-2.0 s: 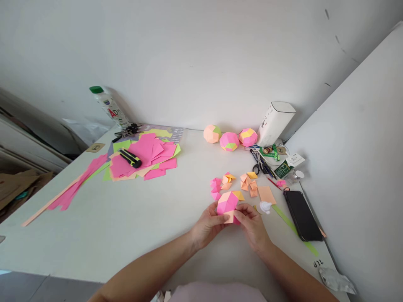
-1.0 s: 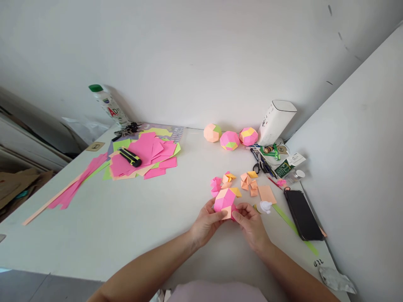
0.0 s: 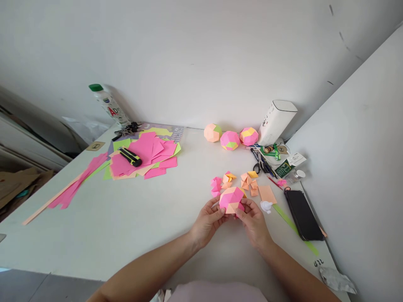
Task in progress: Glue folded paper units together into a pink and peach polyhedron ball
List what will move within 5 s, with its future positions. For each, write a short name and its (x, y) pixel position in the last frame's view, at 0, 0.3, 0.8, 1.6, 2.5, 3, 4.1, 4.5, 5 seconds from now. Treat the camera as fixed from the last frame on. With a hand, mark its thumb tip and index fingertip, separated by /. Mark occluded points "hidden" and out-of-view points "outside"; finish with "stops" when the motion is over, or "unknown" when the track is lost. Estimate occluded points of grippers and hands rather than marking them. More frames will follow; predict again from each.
left hand: (226, 208)/(226, 196) (228, 210)/(226, 196) (229, 211)/(226, 196) (225, 207)/(227, 195) (223, 207)/(224, 195) (221, 200)/(227, 199) (224, 207)/(225, 207) (224, 207)/(225, 212) (228, 209)/(228, 212)
right hand: (237, 208)/(240, 202) (236, 208)/(239, 201) (235, 210)/(236, 200) (236, 210)/(233, 205) (235, 211)/(232, 206) (235, 210)/(233, 202) (284, 205)/(281, 197) (273, 214)/(261, 198) (259, 215)/(253, 201)

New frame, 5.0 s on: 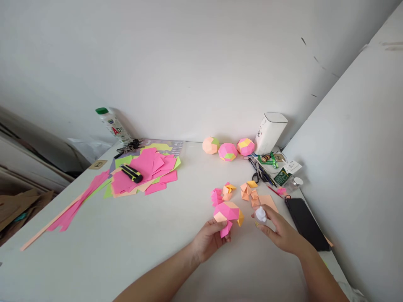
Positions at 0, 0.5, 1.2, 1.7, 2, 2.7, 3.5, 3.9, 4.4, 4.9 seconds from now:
small translucent glue bottle: (261, 217) (259, 225) (256, 232) (257, 241) (257, 242) (256, 242) (257, 243) (256, 239) (256, 242) (267, 228)
right hand: (260, 226)/(253, 211) (255, 232)/(256, 219) (250, 242)/(253, 226) (251, 245)/(252, 235) (251, 248)/(250, 237) (251, 247)/(250, 237) (251, 250)/(249, 241) (251, 245)/(250, 234) (252, 250)/(249, 240) (268, 233)/(265, 220)

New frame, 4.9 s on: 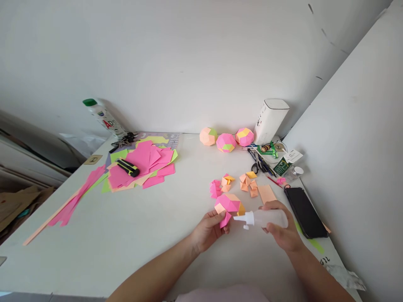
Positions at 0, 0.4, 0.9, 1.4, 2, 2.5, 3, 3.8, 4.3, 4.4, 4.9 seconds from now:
partly built pink and peach paper ball: (228, 206) (227, 203) (221, 198) (222, 199) (224, 201) (224, 201) (224, 201) (226, 205) (223, 199) stops
small translucent glue bottle: (266, 219) (274, 192) (276, 199) (278, 197) (275, 198) (275, 198) (275, 198) (275, 198) (271, 196) (267, 199) (255, 209)
folded peach paper unit: (254, 193) (254, 193) (254, 193) (254, 193) (252, 198) (252, 202) (240, 222) (236, 222) (233, 218) stops
left hand: (226, 212)/(227, 218) (222, 209)/(221, 218) (219, 206)/(219, 210) (221, 206)/(220, 210) (222, 206)/(223, 210) (222, 207)/(225, 208) (224, 207)/(229, 209) (227, 211)/(233, 212) (223, 206)/(226, 209) stops
right hand: (267, 223)/(264, 211) (281, 191)/(277, 196) (265, 197)/(268, 192) (269, 196)/(282, 186) (252, 209)/(244, 205) (262, 215)/(247, 211) (242, 219)/(240, 220) (256, 214)/(252, 213) (267, 201)/(272, 182) (264, 202)/(266, 184) (255, 217)/(256, 206)

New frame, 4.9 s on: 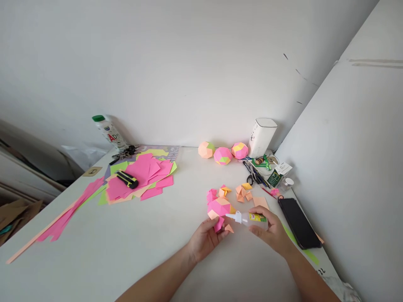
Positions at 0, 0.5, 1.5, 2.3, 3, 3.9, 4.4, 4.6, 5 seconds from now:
small translucent glue bottle: (250, 218) (254, 225) (252, 228) (252, 229) (252, 227) (252, 221) stops
right hand: (250, 225)/(250, 214) (250, 227)/(255, 219) (247, 229)/(251, 222) (248, 231)/(251, 224) (248, 227)/(253, 221) (249, 216)/(254, 215) (250, 214)/(253, 215) (250, 213)/(253, 214) (249, 212)/(249, 216)

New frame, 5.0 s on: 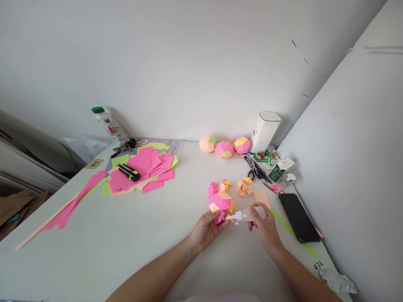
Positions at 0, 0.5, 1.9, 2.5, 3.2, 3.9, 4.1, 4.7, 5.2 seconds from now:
partly built pink and peach paper ball: (221, 203) (221, 202) (222, 203) (223, 203) (225, 205) (225, 206) (225, 206) (225, 205) (224, 212)
small translucent glue bottle: (250, 214) (254, 212) (255, 221) (252, 223) (252, 230) (252, 230) (252, 231) (255, 234) (265, 198)
folded peach paper unit: (229, 217) (228, 222) (225, 224) (225, 226) (230, 226) (231, 227) (230, 227) (230, 226) (226, 226)
right hand: (249, 207)/(250, 210) (256, 203)/(255, 210) (251, 215)/(255, 215) (248, 223)/(251, 217) (246, 232)/(249, 226) (247, 232)/(249, 227) (247, 233)/(248, 228) (248, 234)/(250, 231) (268, 199)/(264, 202)

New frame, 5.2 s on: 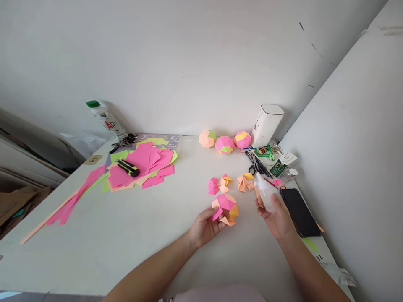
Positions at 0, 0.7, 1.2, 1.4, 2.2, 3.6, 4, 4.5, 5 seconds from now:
partly built pink and peach paper ball: (225, 207) (226, 210) (223, 205) (224, 204) (219, 199) (224, 205) stops
small translucent glue bottle: (266, 194) (265, 194) (264, 195) (255, 201) (256, 197) (261, 197) stops
folded peach paper unit: (227, 221) (227, 228) (228, 217) (228, 217) (224, 211) (229, 217) (233, 218) stops
left hand: (219, 207)/(221, 211) (218, 214)/(221, 216) (220, 209)/(224, 205) (220, 208)/(223, 205) (215, 203)/(217, 200) (221, 209)/(224, 206) (222, 210)/(226, 215) (224, 211)/(225, 218) (225, 211)/(226, 219)
right hand: (270, 195)/(266, 198) (256, 196)/(262, 190) (262, 200)/(267, 187) (257, 204)/(260, 195) (256, 202)/(254, 194) (237, 221)/(234, 224) (236, 216)/(236, 223) stops

